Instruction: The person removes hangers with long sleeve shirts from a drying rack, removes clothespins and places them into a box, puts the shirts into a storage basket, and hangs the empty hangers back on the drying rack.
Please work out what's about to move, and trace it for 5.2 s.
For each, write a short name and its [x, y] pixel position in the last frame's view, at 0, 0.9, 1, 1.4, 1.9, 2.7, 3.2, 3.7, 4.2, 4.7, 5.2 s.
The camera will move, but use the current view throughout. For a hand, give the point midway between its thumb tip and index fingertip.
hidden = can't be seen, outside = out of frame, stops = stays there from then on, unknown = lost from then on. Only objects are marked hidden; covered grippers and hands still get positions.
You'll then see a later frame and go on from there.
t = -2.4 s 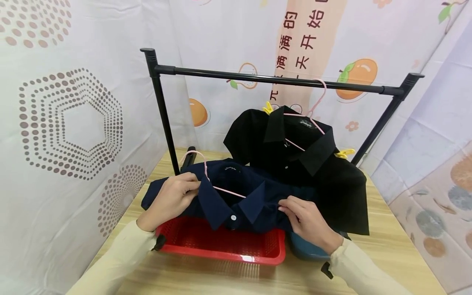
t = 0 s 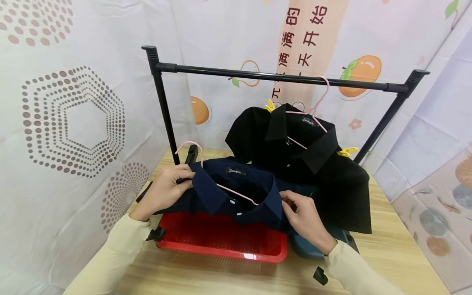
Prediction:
pink wire hanger: [209, 184] [201, 178] [200, 179] [198, 182] [197, 181] [198, 181] [198, 180] [205, 188] [209, 190] [215, 187] [232, 184]
left hand: [193, 183] [188, 184] [189, 186] [191, 189] [187, 186] [181, 186] [186, 185] [196, 186] [197, 189] [197, 188] [194, 193]
right hand: [277, 202] [286, 196] [287, 195] [285, 205] [280, 203] [276, 197] [275, 196] [268, 199] [260, 206] [271, 202] [288, 202]

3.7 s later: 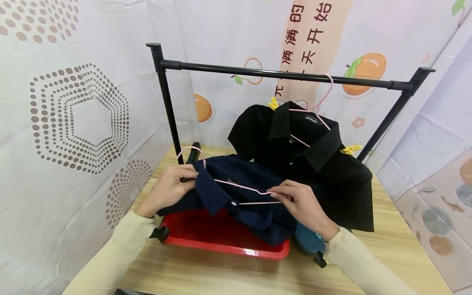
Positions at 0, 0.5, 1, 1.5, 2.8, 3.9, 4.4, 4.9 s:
pink wire hanger: [208, 185] [212, 188] [218, 185] [235, 182] [261, 179] [276, 179] [283, 173] [285, 153]
left hand: [199, 183] [201, 186] [201, 185] [197, 190] [192, 194] [184, 197] [181, 203] [169, 206]
right hand: [270, 196] [263, 204] [274, 199] [291, 199] [317, 197] [332, 204] [335, 203] [333, 195]

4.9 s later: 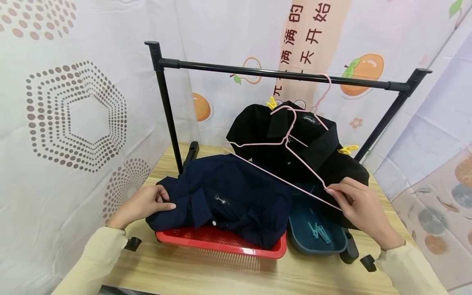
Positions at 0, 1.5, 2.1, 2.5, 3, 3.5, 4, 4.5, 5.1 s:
pink wire hanger: [282, 152] [251, 119] [233, 119] [214, 121] stops
left hand: [167, 205] [165, 210] [165, 210] [163, 211] [163, 212] [164, 198] [165, 204] [163, 191] [188, 189]
right hand: [331, 195] [295, 158] [273, 159] [241, 162] [232, 176] [277, 193] [281, 201] [282, 197] [258, 190]

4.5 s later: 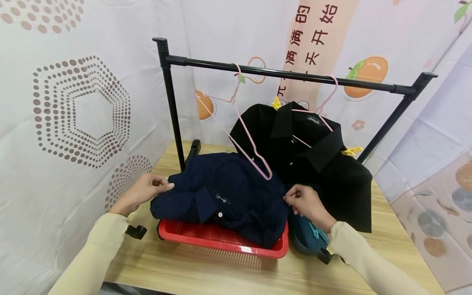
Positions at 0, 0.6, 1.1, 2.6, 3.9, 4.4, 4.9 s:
left hand: [166, 189] [192, 188] [187, 210] [169, 170] [184, 172] [182, 173] [181, 157]
right hand: [285, 197] [262, 190] [258, 217] [274, 176] [265, 194] [267, 171] [269, 160]

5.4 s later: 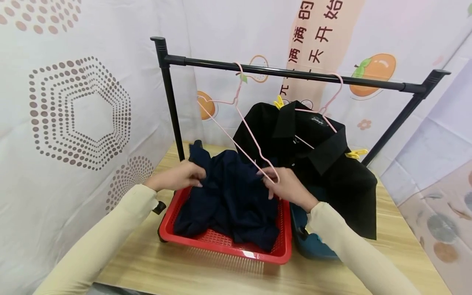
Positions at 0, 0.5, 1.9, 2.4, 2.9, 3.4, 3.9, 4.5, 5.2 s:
left hand: [197, 185] [192, 179] [191, 164] [202, 163] [200, 170] [199, 172] [197, 181] [199, 180] [203, 206]
right hand: [259, 180] [258, 197] [267, 172] [267, 164] [267, 163] [267, 153] [267, 147] [263, 161] [249, 237]

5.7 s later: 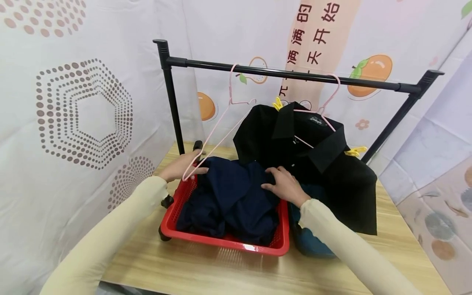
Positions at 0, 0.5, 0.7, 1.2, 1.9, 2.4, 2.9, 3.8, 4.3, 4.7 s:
navy blue shirt: [230, 200] [231, 202] [232, 200] [229, 203] [229, 205] [232, 200] [231, 202] [233, 209] stops
left hand: [204, 166] [197, 176] [193, 174] [179, 202] [180, 212] [192, 197] [208, 185] [198, 215] [197, 226] [198, 224]
right hand: [262, 181] [271, 176] [274, 168] [272, 187] [276, 226] [268, 213] [254, 182] [272, 231] [274, 239] [271, 239]

